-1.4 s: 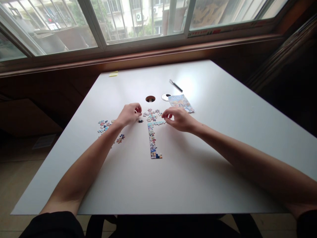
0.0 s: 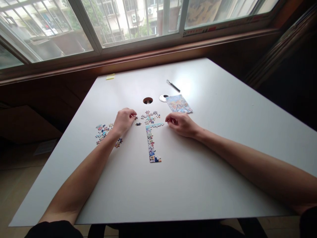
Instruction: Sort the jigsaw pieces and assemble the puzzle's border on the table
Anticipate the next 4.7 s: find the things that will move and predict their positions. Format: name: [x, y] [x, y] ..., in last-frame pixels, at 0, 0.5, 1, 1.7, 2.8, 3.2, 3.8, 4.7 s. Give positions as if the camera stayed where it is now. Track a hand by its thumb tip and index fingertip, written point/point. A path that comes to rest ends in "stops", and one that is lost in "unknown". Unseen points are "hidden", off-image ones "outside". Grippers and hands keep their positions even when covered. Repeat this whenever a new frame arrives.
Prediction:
dark navy jigsaw piece: [139, 124] [139, 126] [156, 126] [166, 149] [168, 156] [166, 158] stops
left hand: [135, 116]/[138, 115] [138, 126]/[140, 127] [156, 127]/[156, 126] [153, 152]/[153, 137] [155, 158]/[156, 136] [153, 159]/[159, 159] stops
right hand: [170, 123]/[167, 123] [170, 124]/[166, 124] [162, 131]/[160, 128] [172, 147]/[174, 149] [175, 155]/[176, 157] [172, 157]/[173, 159] [171, 156]/[172, 159] [171, 161]/[165, 161]

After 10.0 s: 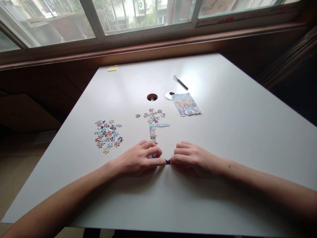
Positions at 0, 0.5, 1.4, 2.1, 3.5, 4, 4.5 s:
orange and blue jigsaw piece: [163, 115] [163, 115] [163, 113] [178, 144] [179, 145] [180, 147] [182, 150]
left hand: [156, 163]/[166, 163] [155, 162]/[163, 163] [154, 161]/[158, 161] stops
right hand: [176, 165]/[173, 165] [178, 157]/[181, 159] [165, 115]/[162, 116] [180, 147]/[176, 143] [180, 151]/[175, 144] [180, 153]/[177, 146] [180, 157]/[180, 149]

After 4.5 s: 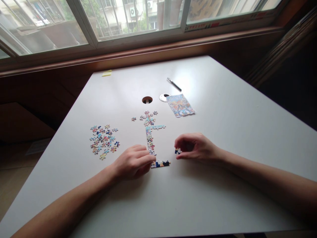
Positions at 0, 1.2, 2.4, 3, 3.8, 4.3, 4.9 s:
orange and blue jigsaw piece: [178, 151] [176, 146] [178, 150] [178, 147] [179, 149] [177, 158] [175, 161]
left hand: [150, 161]/[155, 163] [150, 162]/[155, 163] [151, 162]/[154, 164] [150, 162]/[155, 163] [150, 161]/[155, 163] [150, 162]/[155, 163] [153, 168]/[161, 165]
right hand: [177, 158]/[177, 150] [178, 149]/[170, 144] [179, 155]/[173, 153] [177, 151]/[175, 146] [182, 153]/[171, 149] [180, 163]/[172, 154] [178, 161]/[177, 160]

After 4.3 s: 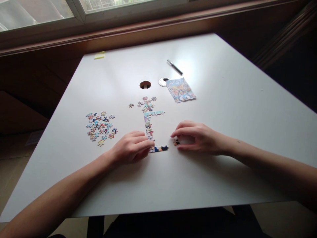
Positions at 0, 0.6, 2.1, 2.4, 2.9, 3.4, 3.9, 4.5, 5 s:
orange and blue jigsaw piece: [176, 142] [174, 145] [170, 148] stops
left hand: [149, 147]/[154, 148] [152, 153]/[159, 149] [155, 164]/[167, 155] [155, 164]/[167, 155] [156, 164]/[167, 155] [155, 164]/[165, 155] [148, 158]/[145, 161] [143, 162]/[140, 161] [142, 162]/[140, 160]
right hand: [179, 147]/[171, 139] [177, 146]/[176, 145] [177, 151]/[173, 152] [176, 149]/[173, 150] [177, 148]/[170, 148] [177, 149]/[173, 148] [182, 143]/[195, 141] [196, 135]/[205, 131] [199, 132]/[206, 129]

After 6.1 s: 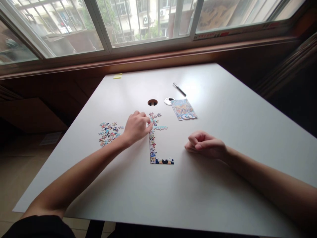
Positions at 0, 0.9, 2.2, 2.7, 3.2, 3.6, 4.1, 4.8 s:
pastel patterned jigsaw piece: hidden hidden [161, 115] [162, 115] [157, 115] [144, 117] hidden hidden
small mottled jigsaw piece: [148, 122] [162, 121] [138, 116] [141, 120] [141, 120] [141, 120] hidden hidden
left hand: [152, 124]/[149, 125] [163, 121]/[164, 118] [139, 121]/[142, 121] [146, 119]/[147, 119] [157, 117]/[159, 113] [145, 116]/[146, 117] [148, 117]/[149, 119] [151, 120]/[155, 121]
right hand: [198, 147]/[204, 146] [182, 144]/[189, 145] [162, 117]/[162, 116] [164, 115]/[161, 115] [158, 116]/[157, 116] [165, 119]/[164, 120] [157, 117]/[156, 118] [160, 116]/[157, 116]

